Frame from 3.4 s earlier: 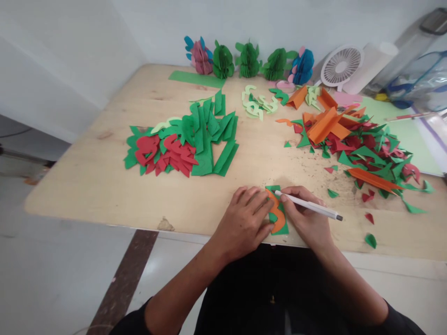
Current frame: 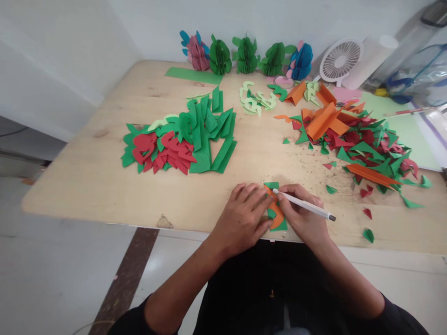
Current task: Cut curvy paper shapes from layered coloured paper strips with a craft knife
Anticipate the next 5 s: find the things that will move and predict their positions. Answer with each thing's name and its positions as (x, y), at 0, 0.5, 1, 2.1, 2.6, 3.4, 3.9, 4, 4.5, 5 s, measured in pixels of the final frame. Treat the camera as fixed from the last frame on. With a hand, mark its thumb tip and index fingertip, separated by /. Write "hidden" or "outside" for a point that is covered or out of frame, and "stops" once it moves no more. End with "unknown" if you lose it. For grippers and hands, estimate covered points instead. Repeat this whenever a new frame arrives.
white pen-shaped craft knife: (304, 205) (313, 213) (316, 218) (317, 225) (318, 220) (324, 225) (325, 231) (325, 233) (326, 239) (325, 242)
right hand: (280, 195)/(278, 196) (287, 202)/(285, 203) (290, 205)/(288, 207) (289, 209)/(288, 212) (287, 209)/(287, 212) (292, 213)/(292, 215) (294, 217)/(294, 219) (295, 218)/(293, 220) (297, 221)/(295, 222) (297, 224)/(295, 225)

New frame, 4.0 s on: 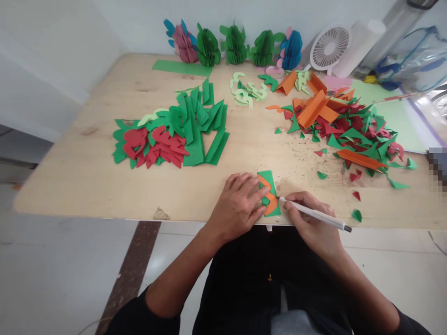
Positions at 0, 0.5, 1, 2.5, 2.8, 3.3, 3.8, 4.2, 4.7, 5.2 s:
white pen-shaped craft knife: (315, 214) (316, 219) (315, 222) (301, 234) (301, 235) (313, 230) (316, 231) (311, 232) (308, 232) (307, 233)
right hand: (287, 203)/(285, 205) (288, 205)/(287, 206) (289, 208)/(287, 209) (285, 211)/(275, 204) (285, 212)/(274, 204) (289, 211)/(278, 203) (282, 219)/(279, 220) (279, 220)/(277, 224) stops

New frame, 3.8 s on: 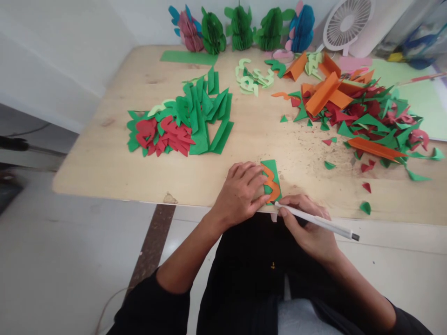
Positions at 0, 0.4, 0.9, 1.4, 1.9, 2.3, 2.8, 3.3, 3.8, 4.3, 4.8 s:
white pen-shaped craft knife: (317, 221) (312, 221) (309, 221) (308, 222) (313, 220) (318, 222) (305, 228) (319, 222) (311, 224) stops
right hand: (283, 207)/(280, 208) (280, 208)/(278, 212) (279, 208)/(275, 212) (279, 207)/(275, 213) (282, 205)/(279, 210) (284, 205)/(280, 203) (282, 207)/(274, 201) (285, 207)/(279, 206) (280, 208)/(276, 212) stops

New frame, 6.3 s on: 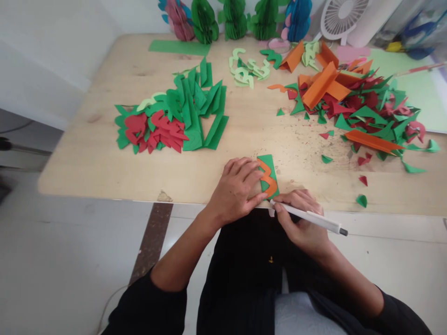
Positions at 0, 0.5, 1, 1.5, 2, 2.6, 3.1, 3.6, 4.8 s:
white pen-shaped craft knife: (309, 217) (305, 217) (305, 218) (304, 217) (304, 217) (306, 217) (310, 216) (315, 213) (319, 208)
right hand: (279, 203)/(274, 208) (275, 203)/(271, 208) (275, 204)/(271, 207) (274, 204)/(270, 208) (274, 204)/(270, 207) (275, 203)/(272, 207) (279, 202)/(275, 207) (283, 199)/(280, 202) (288, 193)/(284, 195)

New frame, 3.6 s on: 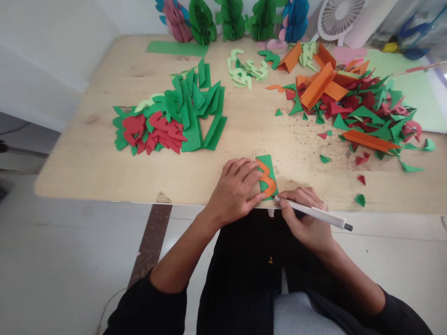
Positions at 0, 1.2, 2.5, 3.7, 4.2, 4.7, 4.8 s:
white pen-shaped craft knife: (314, 212) (317, 207) (315, 203) (315, 203) (310, 192) (310, 195) (310, 196)
right hand: (282, 199)/(279, 202) (287, 193)/(283, 195) (286, 189)/(284, 191) (286, 188)/(278, 183) (282, 182)/(278, 182) stops

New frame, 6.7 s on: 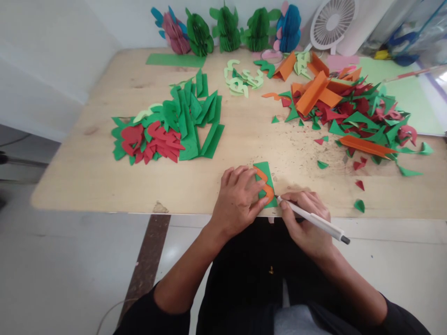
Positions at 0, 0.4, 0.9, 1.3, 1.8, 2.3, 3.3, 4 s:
white pen-shaped craft knife: (313, 220) (312, 222) (308, 227) (311, 226) (304, 226) (302, 230) stops
right hand: (284, 201)/(282, 204) (283, 204)/(282, 207) (279, 207)/(277, 212) (279, 208)/(276, 213) (280, 202)/(271, 194) stops

